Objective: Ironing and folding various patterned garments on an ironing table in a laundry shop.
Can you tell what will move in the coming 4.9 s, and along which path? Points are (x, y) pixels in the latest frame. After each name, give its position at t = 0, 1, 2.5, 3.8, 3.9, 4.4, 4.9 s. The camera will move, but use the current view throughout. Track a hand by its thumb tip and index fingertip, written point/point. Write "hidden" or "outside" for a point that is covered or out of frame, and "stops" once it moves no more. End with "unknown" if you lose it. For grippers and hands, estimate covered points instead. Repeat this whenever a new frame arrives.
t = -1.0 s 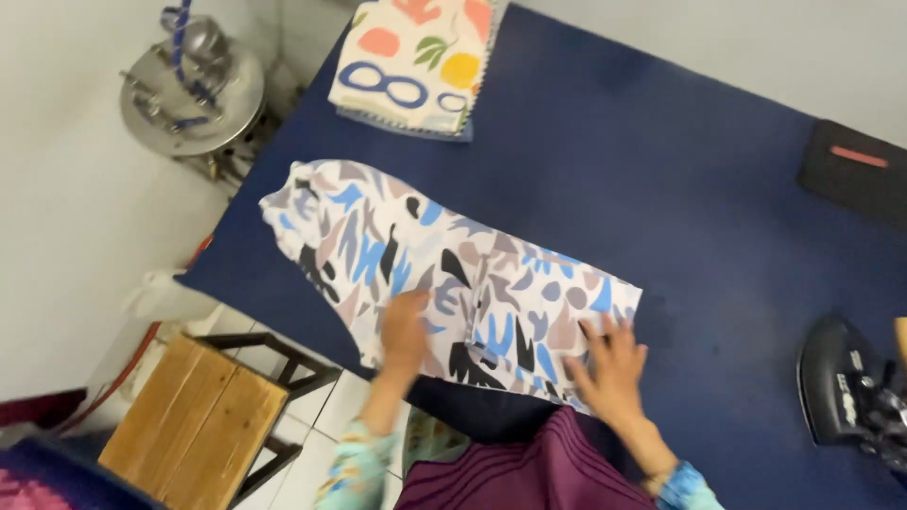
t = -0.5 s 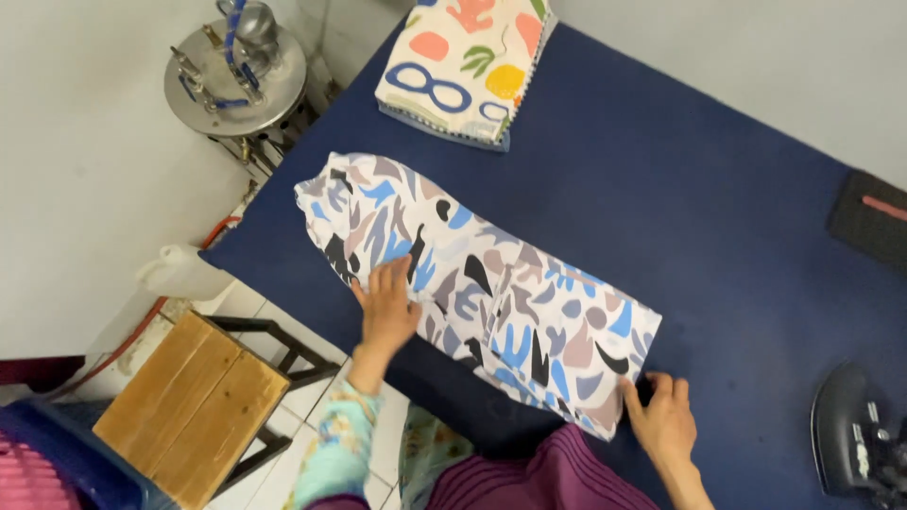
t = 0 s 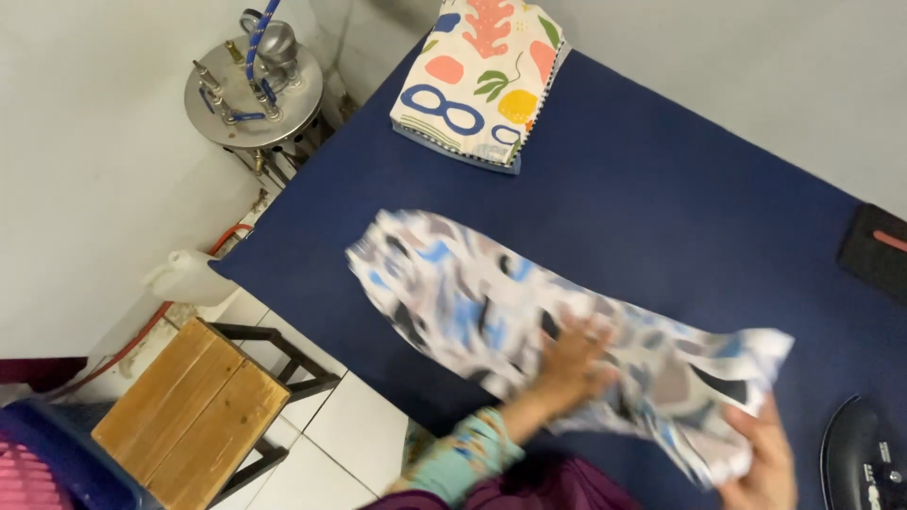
white garment with blue, black and taupe abstract pattern: (553, 333) (513, 339) (600, 285) (534, 77) outside (489, 54) (484, 50)
left hand: (616, 375)/(611, 330) (459, 363)/(452, 361) (570, 354)/(558, 331) outside outside (432, 84)/(416, 90) (458, 90)/(438, 55)
right hand: (726, 413)/(736, 360) (609, 313)/(603, 295) (681, 291)/(653, 270) (617, 41)/(621, 50) outside (502, 114)/(511, 114) (467, 134)/(502, 94)

